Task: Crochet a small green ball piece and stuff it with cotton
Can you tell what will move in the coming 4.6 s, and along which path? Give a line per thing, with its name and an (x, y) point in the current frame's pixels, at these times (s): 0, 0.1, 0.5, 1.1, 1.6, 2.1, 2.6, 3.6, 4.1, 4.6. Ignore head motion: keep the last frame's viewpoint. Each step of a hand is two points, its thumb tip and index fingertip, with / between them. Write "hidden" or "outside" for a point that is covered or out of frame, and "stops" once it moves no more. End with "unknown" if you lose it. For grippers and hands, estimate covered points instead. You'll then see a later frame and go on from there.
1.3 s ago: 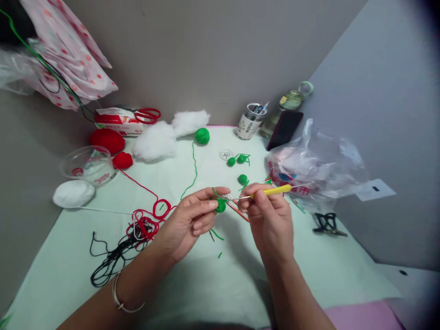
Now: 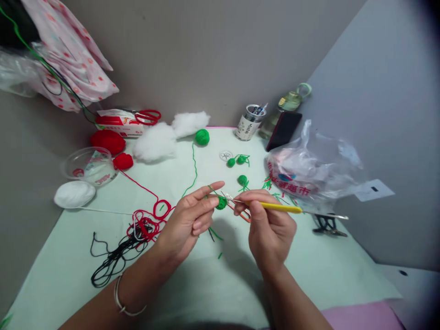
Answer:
yellow-handled crochet hook: (280, 207) (276, 200) (277, 203) (275, 199) (276, 193) (250, 250) (274, 202) (277, 199) (278, 215) (275, 198)
left hand: (224, 199)/(226, 186) (222, 198)/(223, 184) (229, 201)/(229, 188) (223, 200)/(224, 186) (228, 204)/(226, 189) (224, 202)/(220, 185) (229, 203)/(232, 192) (228, 203)/(222, 183) (222, 199)/(224, 186) (229, 204)/(230, 189)
right hand: (248, 200)/(236, 200) (251, 197)/(239, 199) (247, 198)/(236, 200) (247, 196)/(236, 197) (253, 193)/(240, 198) (227, 216)/(216, 209) (245, 198)/(234, 199) (250, 198)/(237, 201) (242, 204)/(231, 201) (250, 197)/(238, 200)

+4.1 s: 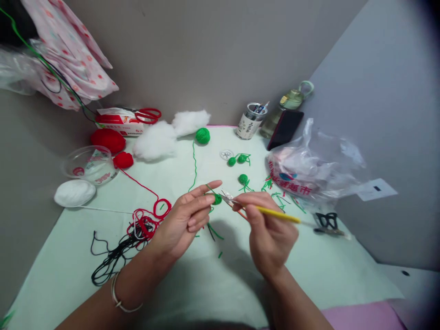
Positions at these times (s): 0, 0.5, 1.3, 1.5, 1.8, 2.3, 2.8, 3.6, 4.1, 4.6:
yellow-handled crochet hook: (279, 214) (276, 197) (272, 212) (271, 199) (269, 204) (269, 223) (272, 194) (280, 229) (240, 249) (288, 202)
small green crochet piece: (217, 199) (225, 206) (226, 203) (227, 203) (226, 205) (224, 205) (226, 203) (220, 203) (222, 202) (221, 200)
left hand: (222, 198)/(224, 185) (229, 203)/(230, 188) (231, 202)/(226, 181) (231, 203)/(227, 183) (230, 200)/(225, 182) (227, 200)/(229, 189) (230, 203)/(229, 187) (225, 203)/(222, 185) (228, 203)/(227, 188) (225, 199)/(226, 193)
right hand: (243, 203)/(231, 200) (251, 196)/(239, 199) (239, 201)/(228, 198) (244, 196)/(233, 194) (240, 199)/(229, 198) (240, 204)/(229, 199) (249, 191)/(238, 194) (242, 214)/(230, 211) (227, 213)/(215, 208) (259, 195)/(245, 199)

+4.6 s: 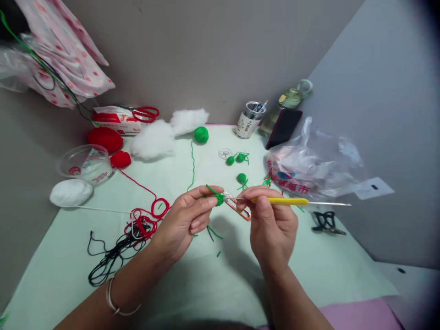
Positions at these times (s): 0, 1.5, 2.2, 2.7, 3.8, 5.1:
yellow-handled crochet hook: (286, 201) (271, 199) (280, 226) (242, 261) hidden outside
small green crochet piece: (219, 199) (222, 203) (216, 202) (224, 207) outside outside
left hand: (222, 198)/(224, 192) (226, 201)/(226, 187) (220, 199)/(219, 184) (232, 208)/(227, 188) unknown
right hand: (257, 194)/(243, 198) (246, 195)/(234, 195) (242, 209)/(229, 207) (226, 219)/(215, 213) unknown

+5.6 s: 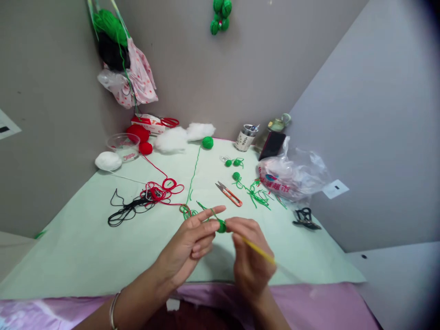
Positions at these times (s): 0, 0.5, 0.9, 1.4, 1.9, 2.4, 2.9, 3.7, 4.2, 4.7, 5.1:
yellow-handled crochet hook: (260, 251) (246, 255) (265, 225) (267, 242) (261, 236) (265, 230) (265, 226) (267, 227) (272, 235) (271, 241) (264, 225)
right hand: (236, 231)/(225, 225) (230, 231)/(221, 224) (239, 219)/(229, 219) (236, 232)/(223, 227) (237, 225)/(225, 223) (240, 221)/(229, 222) (243, 219)/(234, 222) (246, 222)/(233, 224) (243, 225)/(231, 225) (240, 228)/(231, 225) (247, 222)/(235, 224)

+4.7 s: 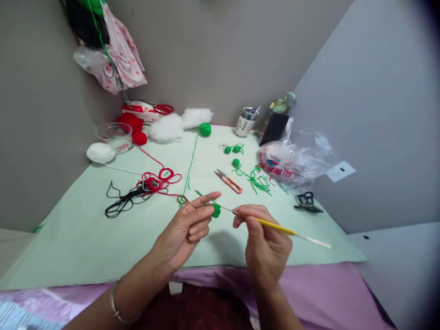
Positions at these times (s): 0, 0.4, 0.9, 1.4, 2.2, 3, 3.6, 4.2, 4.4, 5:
yellow-handled crochet hook: (277, 226) (268, 211) (236, 253) (254, 241) (267, 210) (266, 228) (271, 219) (245, 252) (274, 225) (265, 222)
small green crochet piece: (215, 211) (223, 216) (217, 216) (220, 213) (223, 215) (224, 214) (225, 216) (222, 220) (222, 216) (224, 216)
right hand: (242, 214)/(232, 211) (249, 208)/(236, 211) (227, 226)/(217, 217) (230, 220)/(221, 213) (248, 207)/(236, 210) (236, 215)/(226, 213) (243, 211)/(233, 211) (232, 226)/(223, 218) (244, 217)/(233, 216) (242, 213)/(232, 213)

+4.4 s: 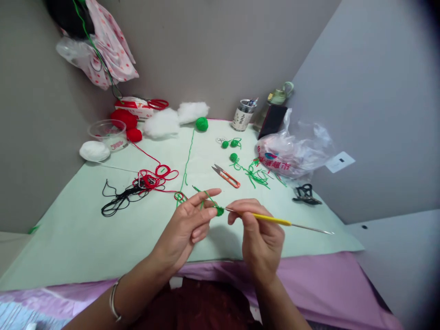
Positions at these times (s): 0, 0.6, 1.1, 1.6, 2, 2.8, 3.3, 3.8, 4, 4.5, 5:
yellow-handled crochet hook: (273, 219) (264, 216) (269, 227) (260, 242) (267, 211) (269, 211) (269, 212) (272, 223) (269, 215) (265, 211) (269, 221)
left hand: (224, 207)/(222, 191) (225, 208)/(222, 192) (221, 209)/(219, 196) (225, 209)/(222, 195) (225, 210)/(224, 202) (225, 209)/(218, 205) (223, 210)/(215, 209) (225, 211)/(219, 207) (228, 213)/(223, 196) (229, 212)/(221, 191) (229, 213)/(224, 204)
right hand: (242, 211)/(230, 211) (240, 208)/(229, 208) (239, 216)/(225, 212) (233, 221)/(223, 213) (245, 206)/(232, 206) (248, 205)/(236, 206) (246, 208)/(235, 208) (243, 212)/(232, 212) (246, 209)/(236, 209) (246, 205)/(234, 208) (243, 211)/(233, 209)

